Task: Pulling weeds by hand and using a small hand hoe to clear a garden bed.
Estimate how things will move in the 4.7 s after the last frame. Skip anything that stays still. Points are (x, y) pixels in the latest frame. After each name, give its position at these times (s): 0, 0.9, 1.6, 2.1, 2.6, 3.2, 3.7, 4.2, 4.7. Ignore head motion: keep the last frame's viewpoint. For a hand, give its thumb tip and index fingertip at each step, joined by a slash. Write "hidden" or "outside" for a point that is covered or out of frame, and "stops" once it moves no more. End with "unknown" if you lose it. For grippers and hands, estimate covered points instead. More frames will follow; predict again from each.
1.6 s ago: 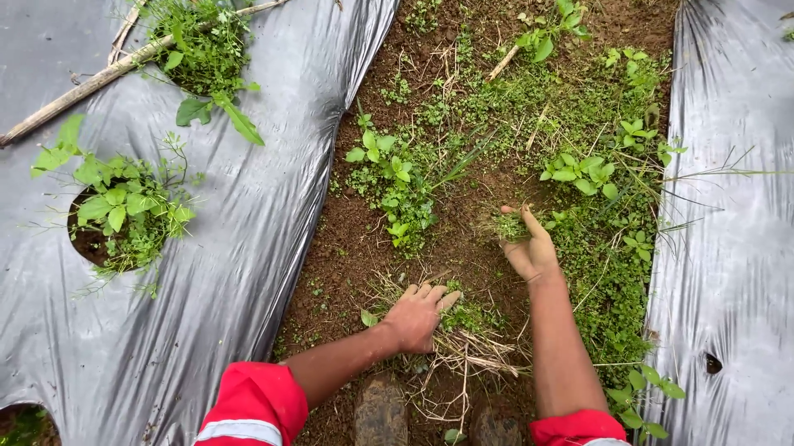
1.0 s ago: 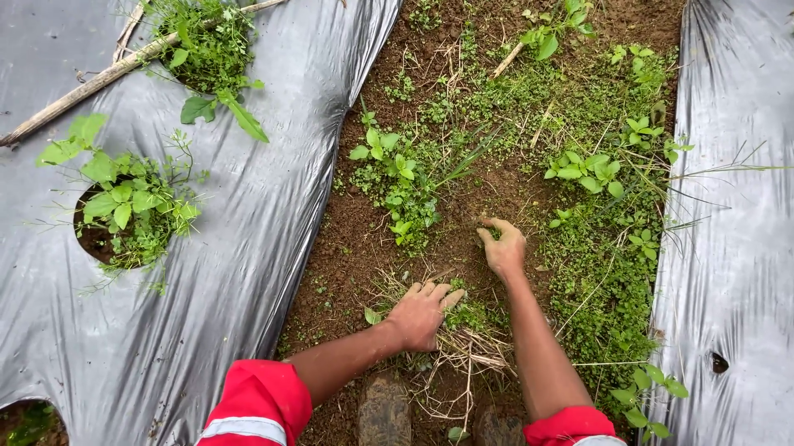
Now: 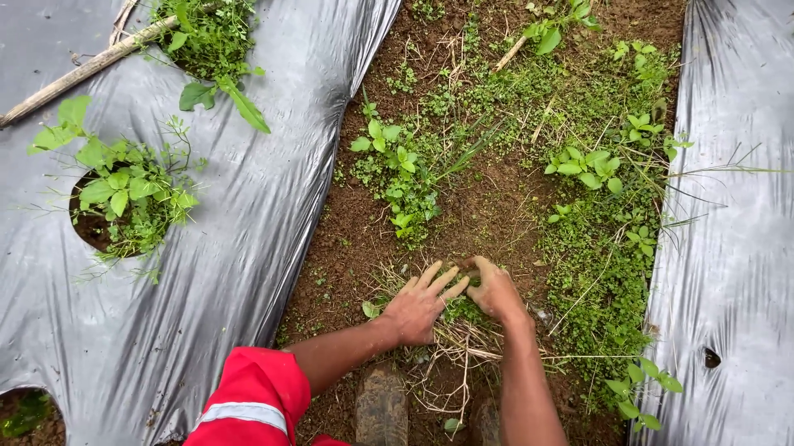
small leafy weed bunch: (412, 216) (412, 216) (414, 220) (440, 232) (426, 210) (446, 201) (486, 210) (428, 208) (513, 209)
left hand: (415, 324)/(468, 281) (417, 321)/(469, 286) (421, 324)/(456, 293) (418, 322)/(461, 291) (419, 320)/(454, 292) (416, 321)/(469, 285) (412, 321)/(467, 285) (421, 324)/(453, 294) (411, 319)/(469, 283)
right hand: (472, 293)/(466, 266) (439, 235)/(456, 209) (397, 243)/(426, 224) (429, 242)/(433, 238) (410, 225)/(428, 215) (420, 222)/(440, 204) (469, 208)/(486, 211) (419, 223)/(424, 215) (492, 204)/(515, 212)

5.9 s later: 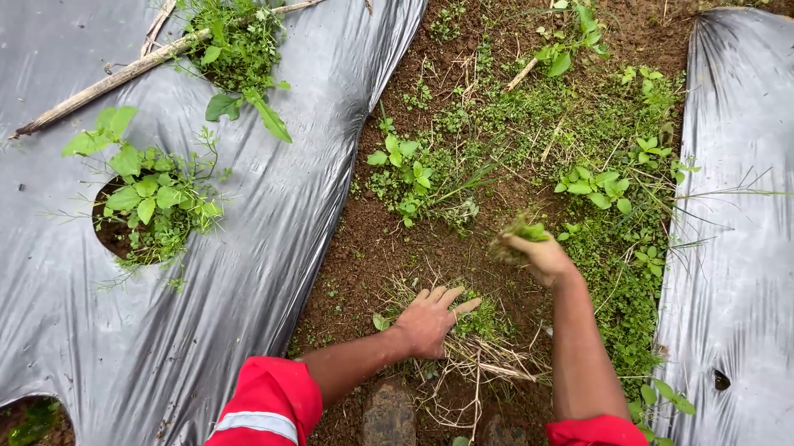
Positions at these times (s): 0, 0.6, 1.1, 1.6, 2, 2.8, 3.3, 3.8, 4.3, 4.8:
small leafy weed bunch: (526, 233) (450, 209) (450, 220) (473, 294) (472, 274) (462, 278) stops
left hand: (426, 335)/(481, 300) (437, 352)/(461, 308) (437, 345)/(480, 300) (432, 338)/(480, 304) (436, 344)/(477, 291) (448, 369)/(475, 289) (500, 290)/(512, 254) (460, 278)/(453, 293) (453, 306)/(450, 306) (449, 313)/(439, 291)
right hand: (504, 237)/(503, 230) (428, 206)/(445, 219) (431, 228)/(455, 227) (488, 315)/(475, 293) (482, 289)/(475, 276) (445, 231)/(445, 229) (495, 289)/(479, 283) (475, 280)/(470, 274) (472, 267)/(468, 253) (428, 206)/(428, 203)

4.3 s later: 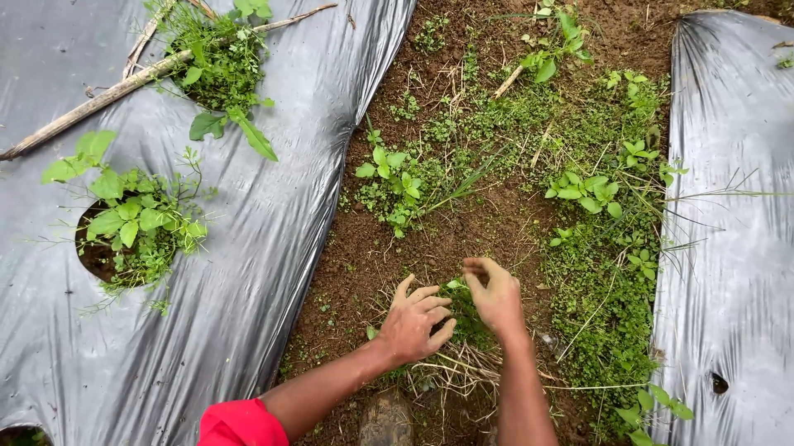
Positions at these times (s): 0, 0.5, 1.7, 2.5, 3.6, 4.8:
long grass tuft: (463, 188) (466, 202) (454, 194) (499, 245) (472, 243) (472, 243)
left hand: (452, 320)/(448, 318) (447, 326)/(437, 303) (447, 322)/(438, 300) (442, 302)/(435, 282) (470, 394)/(459, 307) (452, 380)/(458, 308)
right hand: (469, 279)/(465, 264) (423, 217)/(423, 214) (446, 229)/(454, 225) (507, 261)/(499, 264) (402, 239)/(424, 211) (422, 226)/(425, 216)

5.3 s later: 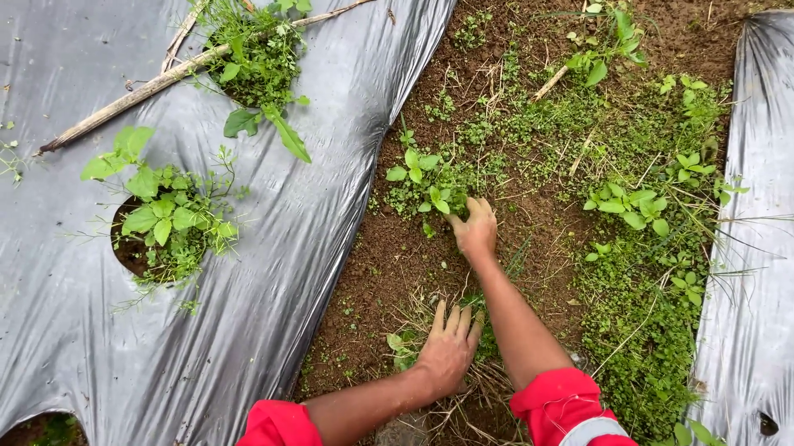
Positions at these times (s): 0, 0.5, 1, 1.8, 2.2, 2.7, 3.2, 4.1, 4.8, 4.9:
broadleaf weed bunch: (423, 180) (423, 180) (469, 198) (447, 211) (454, 201) (494, 185) (475, 215) (453, 176) (450, 153) (453, 159)
right hand: (448, 212)/(467, 198) (429, 230)/(448, 211) (462, 205)/(477, 193) (434, 217)/(449, 210) (447, 212)/(460, 191) (479, 197)/(490, 182) (467, 223)/(466, 212) (454, 190)/(454, 164) (452, 167)/(445, 145) (464, 172)/(449, 156)

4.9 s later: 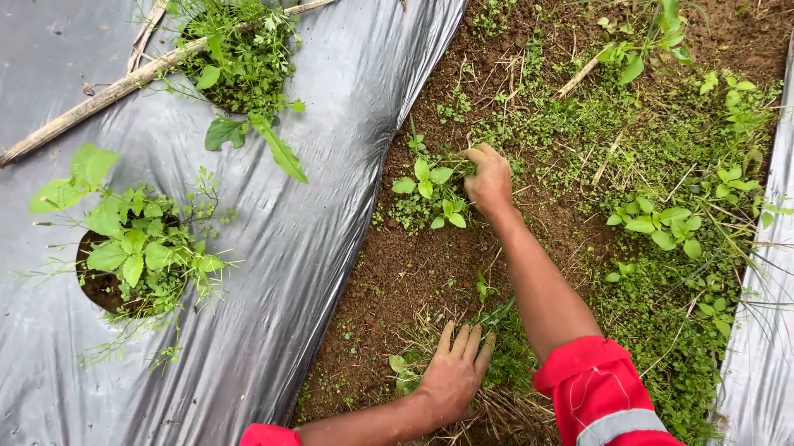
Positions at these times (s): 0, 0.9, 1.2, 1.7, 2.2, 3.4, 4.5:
broadleaf weed bunch: (466, 165) (509, 165) (459, 167) (455, 202) (470, 171) (456, 149) (482, 183)
right hand: (476, 175)/(460, 157) (491, 168)/(506, 158) (465, 172)/(458, 153) (451, 215)/(455, 186) (458, 184)/(473, 163) (445, 154)/(463, 140) (465, 185)/(473, 188)

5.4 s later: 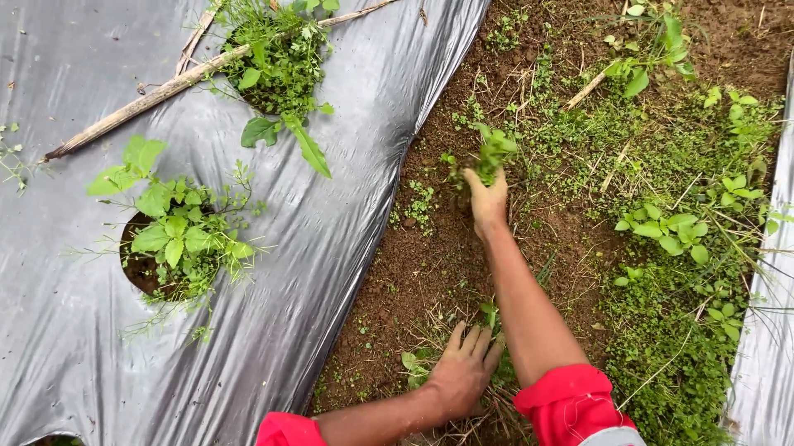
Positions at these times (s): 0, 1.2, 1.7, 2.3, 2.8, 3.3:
broadleaf weed bunch: (493, 152) (441, 193) (443, 196) (513, 218) (489, 303) (489, 303)
left hand: (488, 419)/(502, 342) (488, 417)/(495, 351) (490, 419)/(499, 348) (487, 416)/(505, 338) outside/(518, 389) (462, 397)/(520, 372)
right hand: (464, 171)/(481, 159) (426, 208)/(439, 191) (425, 212)/(435, 193) (490, 239)/(492, 228) (484, 291)/(490, 249) (514, 334)/(506, 327)

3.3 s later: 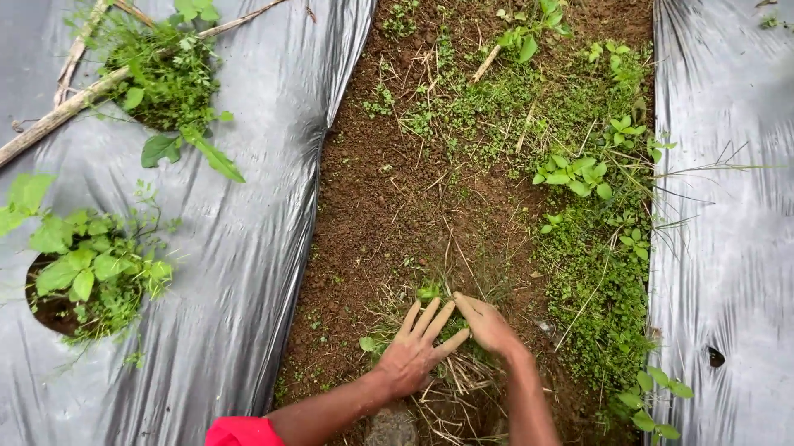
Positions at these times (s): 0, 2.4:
pile of weeds and dry stalks: (444, 341) (456, 327)
left hand: (427, 365)/(470, 328) (430, 369)/(482, 297)
right hand: (459, 295)/(456, 292) outside

